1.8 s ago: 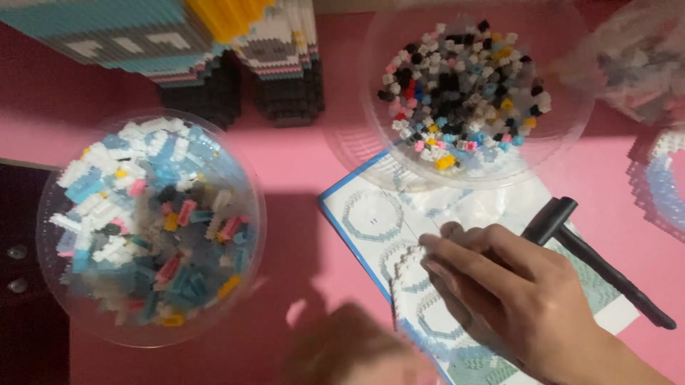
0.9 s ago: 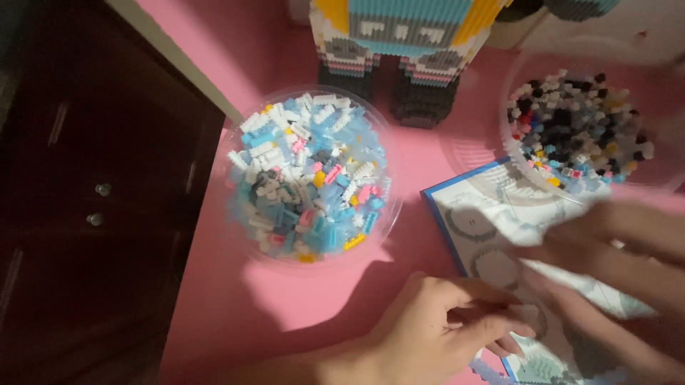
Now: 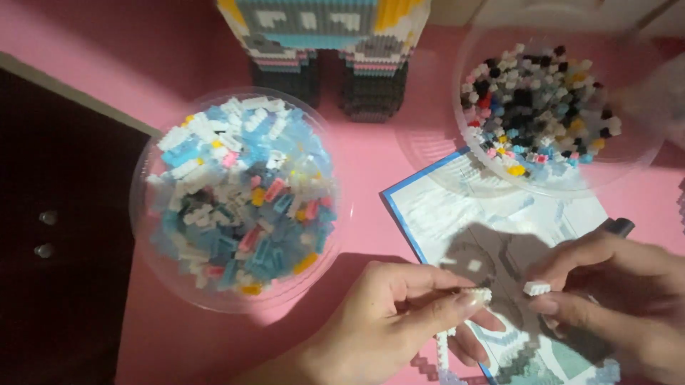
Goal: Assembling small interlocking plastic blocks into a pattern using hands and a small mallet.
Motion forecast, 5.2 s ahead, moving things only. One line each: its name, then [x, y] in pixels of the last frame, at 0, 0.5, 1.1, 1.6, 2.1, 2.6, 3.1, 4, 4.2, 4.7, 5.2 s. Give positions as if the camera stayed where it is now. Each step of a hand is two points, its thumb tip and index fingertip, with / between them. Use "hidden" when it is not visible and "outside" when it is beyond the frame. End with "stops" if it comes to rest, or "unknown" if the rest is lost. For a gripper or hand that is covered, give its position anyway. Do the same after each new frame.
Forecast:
curved white and pale blue block assembly: [443, 355] [435, 350] [441, 350] [446, 350] [444, 356] [444, 357] [445, 359] [430, 373] [415, 382] stops
small white block: [537, 288] [500, 287] [491, 295] [492, 297] [488, 302] [486, 304] [487, 305] [488, 311] [487, 319] hidden hidden
left hand: [474, 299]/[489, 302] [471, 309]/[485, 304] [472, 309]/[488, 303] [474, 305]/[489, 326] [475, 308]/[492, 327] [476, 308]/[493, 332] [476, 309]/[495, 331] [483, 320]/[493, 332] [480, 321]/[490, 326] [474, 317]/[485, 319] [474, 315]/[486, 319]
right hand: [538, 307]/[537, 287] [508, 300]/[495, 277] [499, 314]/[484, 293] [507, 313]/[492, 297] [498, 314]/[488, 308] [496, 315]/[489, 309] [497, 315]/[487, 309] [500, 331]/[488, 315] [493, 343]/[477, 324] [254, 235]/[278, 230] [190, 203]/[170, 178]

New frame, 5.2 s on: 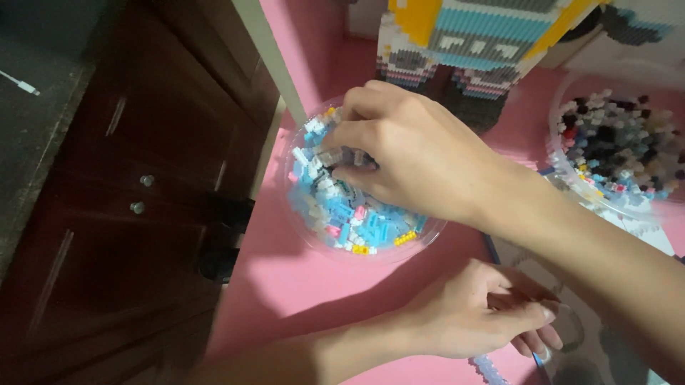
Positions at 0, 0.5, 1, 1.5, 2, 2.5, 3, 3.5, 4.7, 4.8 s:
curved white and pale blue block assembly: [485, 367] [485, 368] [493, 379] [500, 356] [531, 346] [523, 350] [519, 353] [518, 354] [501, 367] [490, 368]
small white block: hidden hidden [361, 141] [603, 329] [574, 306] [562, 309] [560, 308] [558, 308] hidden hidden
left hand: [549, 311]/[557, 319] [550, 312]/[557, 327] [555, 314]/[556, 333] [557, 298]/[555, 312] [565, 291]/[566, 322] [559, 289]/[565, 322] [556, 289]/[562, 324] [555, 292]/[558, 326] [562, 308]/[564, 320] [561, 307]/[562, 324]
right hand: [340, 170]/[330, 149] [363, 164]/[363, 146] [422, 186]/[423, 180] [616, 337]/[599, 326] [588, 315]/[570, 299] [578, 317]/[561, 303] [577, 315]/[559, 302] [573, 316]/[558, 304] [577, 323]/[558, 316] [575, 326]/[557, 312]

